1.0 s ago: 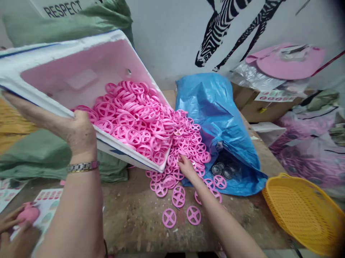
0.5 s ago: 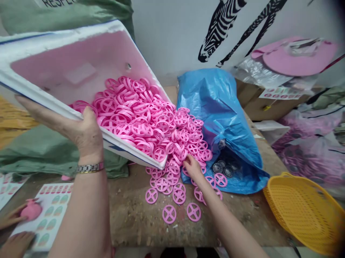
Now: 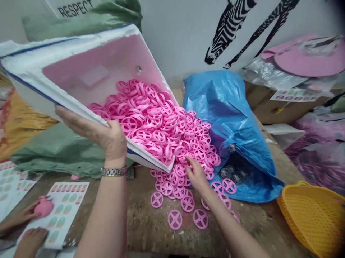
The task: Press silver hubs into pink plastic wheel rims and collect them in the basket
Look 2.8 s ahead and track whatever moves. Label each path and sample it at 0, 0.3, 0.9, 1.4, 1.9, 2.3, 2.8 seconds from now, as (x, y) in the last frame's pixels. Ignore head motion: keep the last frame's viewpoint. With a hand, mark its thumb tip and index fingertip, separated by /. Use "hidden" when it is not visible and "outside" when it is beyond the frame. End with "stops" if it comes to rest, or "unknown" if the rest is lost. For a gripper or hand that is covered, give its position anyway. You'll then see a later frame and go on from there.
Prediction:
white foam box with blue trim: (99, 96) (99, 97) (101, 98) (94, 97) (97, 106) (105, 114) (105, 114)
right hand: (186, 166)/(184, 157) (165, 178)/(166, 163) (169, 175)/(170, 162) (164, 172)/(165, 161) (172, 168)/(170, 164) (185, 166)/(184, 163) (195, 234)/(190, 233)

